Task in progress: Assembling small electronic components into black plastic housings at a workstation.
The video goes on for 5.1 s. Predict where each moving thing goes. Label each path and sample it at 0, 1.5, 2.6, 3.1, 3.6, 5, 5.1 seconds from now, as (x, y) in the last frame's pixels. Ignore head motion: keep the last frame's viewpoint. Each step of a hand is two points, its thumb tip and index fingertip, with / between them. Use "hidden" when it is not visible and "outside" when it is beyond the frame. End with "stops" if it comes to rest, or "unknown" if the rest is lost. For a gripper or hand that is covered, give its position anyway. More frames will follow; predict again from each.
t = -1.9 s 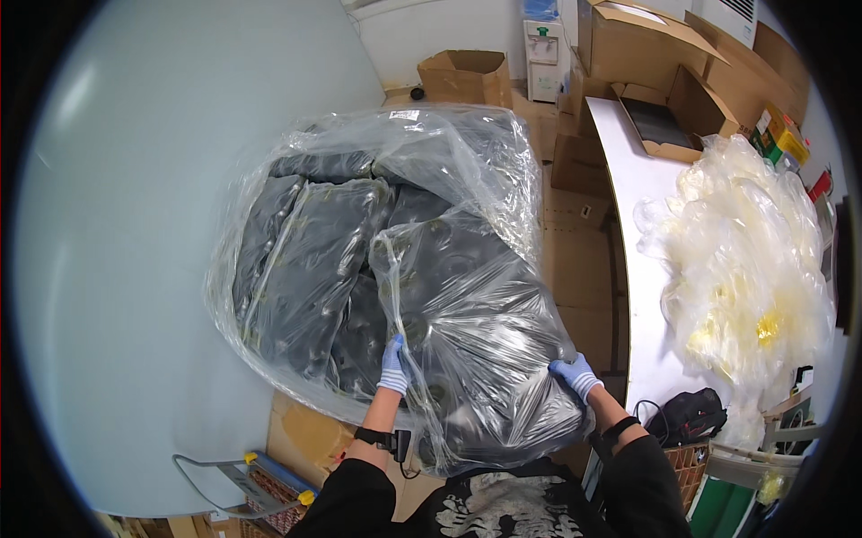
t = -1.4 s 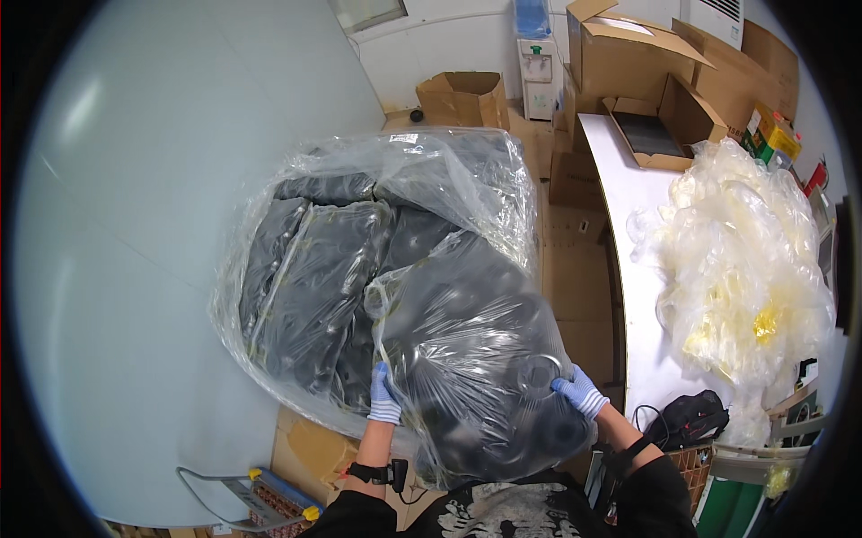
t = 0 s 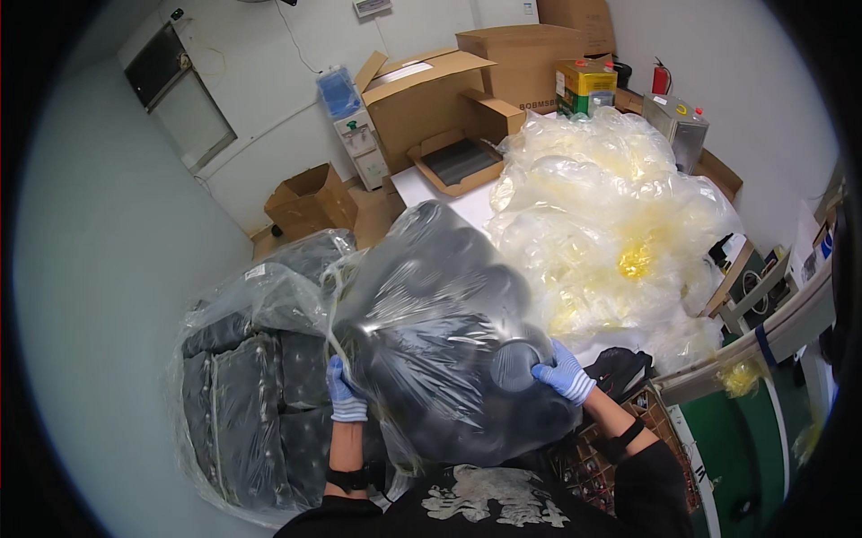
clear plastic bag of black housings: (442, 339) (535, 280) (518, 287) (521, 268) (527, 264) (536, 272) (538, 273)
left hand: (333, 359)/(347, 341) (533, 333)/(534, 312) (591, 347)/(588, 348) (551, 364)/(559, 348) (501, 376)/(496, 369) (497, 378)/(487, 373) (498, 380)/(490, 373)
right hand: (531, 372)/(531, 346) (565, 364)/(581, 341) (596, 335)/(598, 332) (602, 325)/(605, 318) (598, 320)/(605, 320) (629, 316)/(640, 320) (631, 321)/(641, 322)

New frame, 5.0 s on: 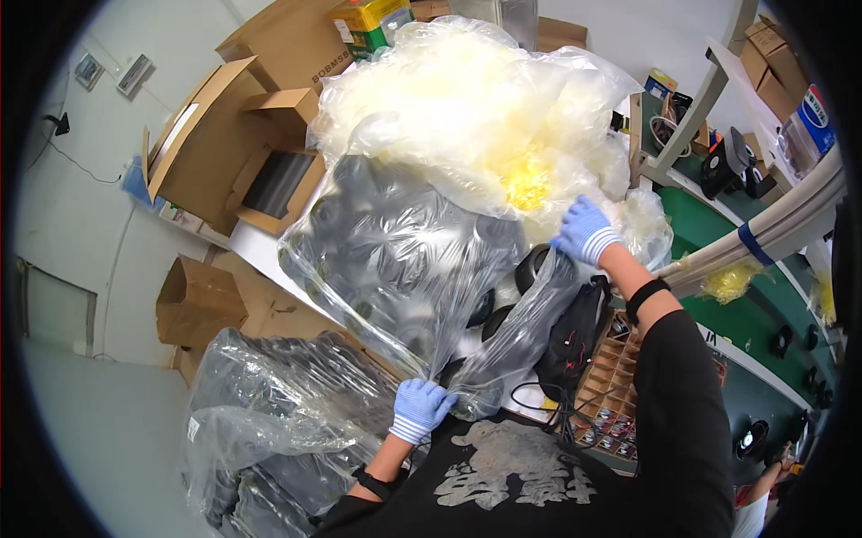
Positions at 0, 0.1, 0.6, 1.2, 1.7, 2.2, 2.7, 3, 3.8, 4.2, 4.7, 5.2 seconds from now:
black plastic housing half with grille: hidden hidden (479, 377) (479, 377) (464, 366) (464, 353) (489, 331) (536, 371) (552, 350) (575, 388) (611, 392) (597, 371)
black plastic housing half: hidden hidden (458, 375) (458, 375) (457, 358) (457, 344) (474, 322) (522, 370) (545, 344) (605, 359) (606, 377) (586, 362)
strip of clear tape: hidden hidden hidden hidden hidden hidden hidden hidden hidden hidden (608, 386) (602, 363)
left hand: (456, 397)/(444, 398) (458, 398)/(446, 397) (476, 401)/(469, 392) (419, 395)/(408, 389) (473, 388)/(463, 362) (448, 335)/(443, 327) (443, 276)/(462, 274) (491, 304)/(507, 301) (506, 321)/(514, 292) (542, 349)/(551, 322) (568, 429)/(576, 382) (569, 429)/(588, 407)
right hand: (554, 246)/(568, 241) (560, 252)/(571, 244) (498, 400)/(498, 387) (530, 401)/(533, 400) (491, 393)/(493, 377) (497, 362)/(497, 348) (525, 347)/(524, 328) (559, 391)/(553, 321) (545, 359)/(546, 330) (617, 387)/(634, 351) (579, 434)/(624, 339) (626, 413)/(621, 340)

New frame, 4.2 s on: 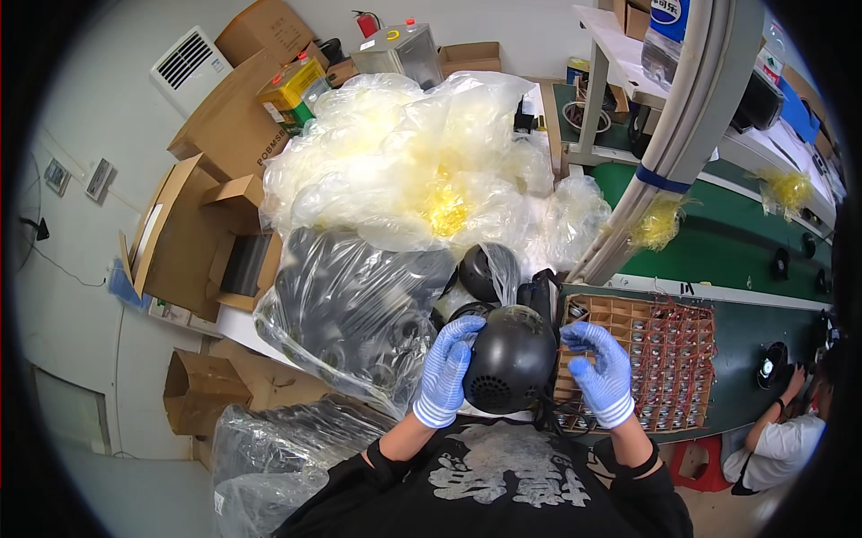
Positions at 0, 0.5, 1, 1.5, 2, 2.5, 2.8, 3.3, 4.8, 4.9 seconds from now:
black plastic housing half with grille: (506, 374) (537, 369) (517, 352) (525, 346) (524, 381) (529, 385) (545, 387) (548, 377) (503, 354) (501, 359)
black plastic housing half: (517, 339) (508, 352) (483, 344) (493, 348) (500, 378) (504, 383) (523, 383) (531, 368) (462, 351) (461, 358)
strip of clear tape: hidden (546, 365) (531, 346) (514, 325) (523, 384) (523, 398) (555, 402) hidden hidden hidden
left hand: (467, 346)/(478, 323) (517, 414)/(511, 370) (525, 416)/(532, 390) (486, 371)/(468, 326) (500, 388)/(496, 339) (512, 396)/(507, 351) (529, 406)/(524, 355) (528, 396)/(525, 344) (461, 372)/(453, 321) (465, 381)/(458, 329)
right hand: (564, 365)/(573, 327) (526, 416)/(556, 319) (565, 385)/(554, 320) (507, 422)/(562, 339) (528, 403)/(528, 370) (533, 410)/(533, 400) (548, 437)/(556, 398) (553, 407)/(549, 379) (648, 264)/(667, 279) (608, 310)/(618, 308)

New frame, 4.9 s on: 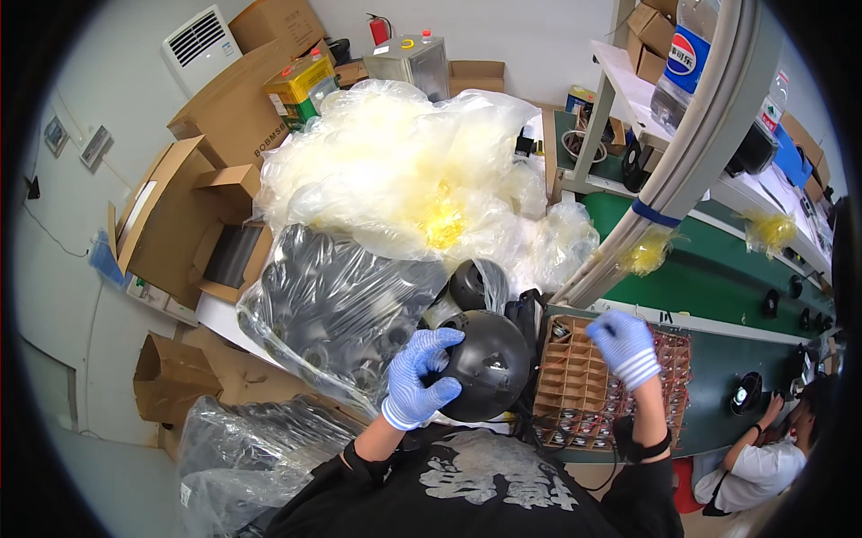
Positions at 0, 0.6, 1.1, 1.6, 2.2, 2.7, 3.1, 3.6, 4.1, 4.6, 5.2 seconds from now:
black plastic housing half with grille: (498, 366) (491, 371) (521, 441) (548, 473) (626, 401) (606, 366) (614, 356) (625, 363) (655, 347) (661, 379) (661, 379)
black plastic housing half: (465, 362) (456, 366) (480, 440) (494, 477) (473, 411) (512, 376) (514, 371) (533, 389) (536, 366) (548, 394) (535, 403)
strip of clear tape: hidden hidden hidden hidden hidden hidden hidden (541, 371) hidden hidden (556, 343)
left hand: (461, 386)/(454, 337) (461, 390)/(446, 343) (488, 390)/(497, 385) (515, 460)/(503, 437) (478, 411)/(472, 402) (556, 436)/(544, 399) (563, 414)/(546, 408) (561, 432)/(571, 421) (552, 398)/(541, 397) (551, 378)/(538, 391) (514, 437)/(536, 413)
right hand: (593, 329)/(603, 327) (499, 414)/(519, 384) (516, 411)/(497, 392) (526, 455)/(516, 441) (693, 390)/(664, 410) (617, 376)/(609, 389) (598, 379)/(605, 386) (606, 412)/(616, 416) (652, 355)/(652, 362) (587, 380)/(588, 348) (582, 349)/(577, 344)

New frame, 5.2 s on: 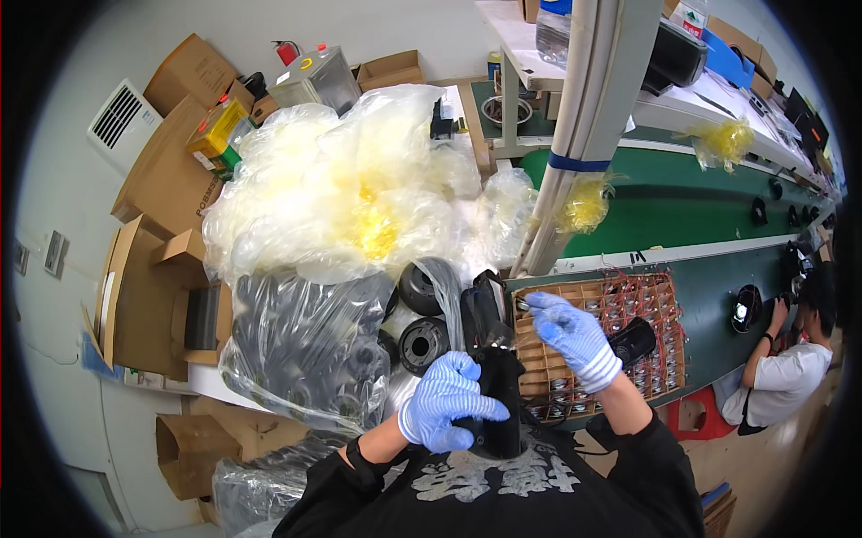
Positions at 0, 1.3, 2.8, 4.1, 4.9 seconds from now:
black plastic housing half with grille: (630, 342) (630, 342) (630, 342) (620, 347) (507, 355)
black plastic housing half: (493, 401) (316, 401) (488, 407) (488, 374) (481, 353)
strip of clear tape: (500, 334) (540, 316) hidden hidden hidden
left hand: (476, 442)/(501, 408) (268, 430)/(341, 436) (461, 415)/(476, 411) (490, 386)/(493, 370) (500, 407)/(479, 317)
right hand: (539, 327)/(534, 323) (556, 307)/(569, 294) (515, 427)/(507, 407) (631, 346)/(642, 329) (507, 404)/(519, 369)

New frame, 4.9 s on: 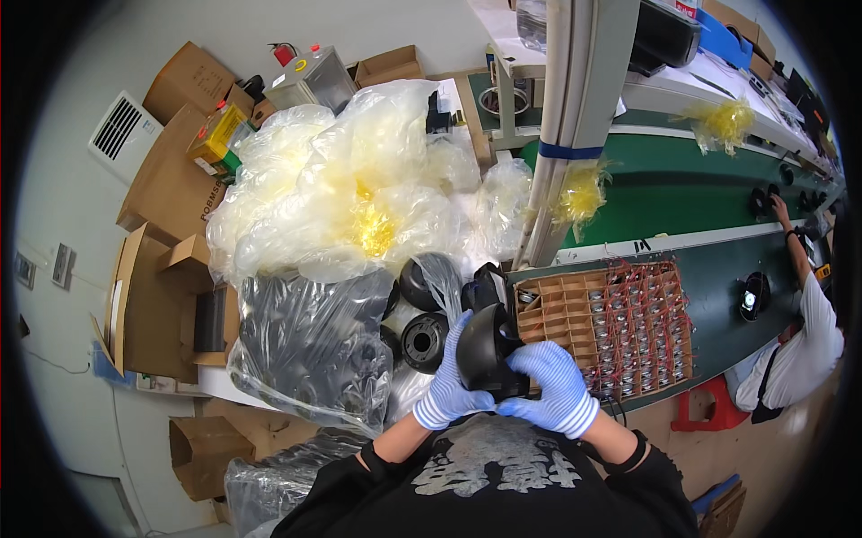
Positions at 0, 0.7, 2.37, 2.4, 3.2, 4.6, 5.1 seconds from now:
black plastic housing half with grille: (498, 352) (440, 383) hidden hidden (439, 410) (450, 388) (433, 395)
black plastic housing half: (477, 350) (430, 416) hidden hidden (438, 429) (466, 401) (456, 411)
small round speaker with red wires: hidden (561, 400) (549, 396) (549, 396) (545, 401) (567, 412) (512, 468)
left hand: (495, 404)/(476, 313) (395, 377)/(451, 374) unknown
right hand: (504, 401)/(516, 365) (573, 353)/(575, 351) (543, 407)/(541, 404) (542, 406)/(541, 403) (589, 357)/(594, 354) (579, 374)/(544, 396) (516, 471)/(497, 451)

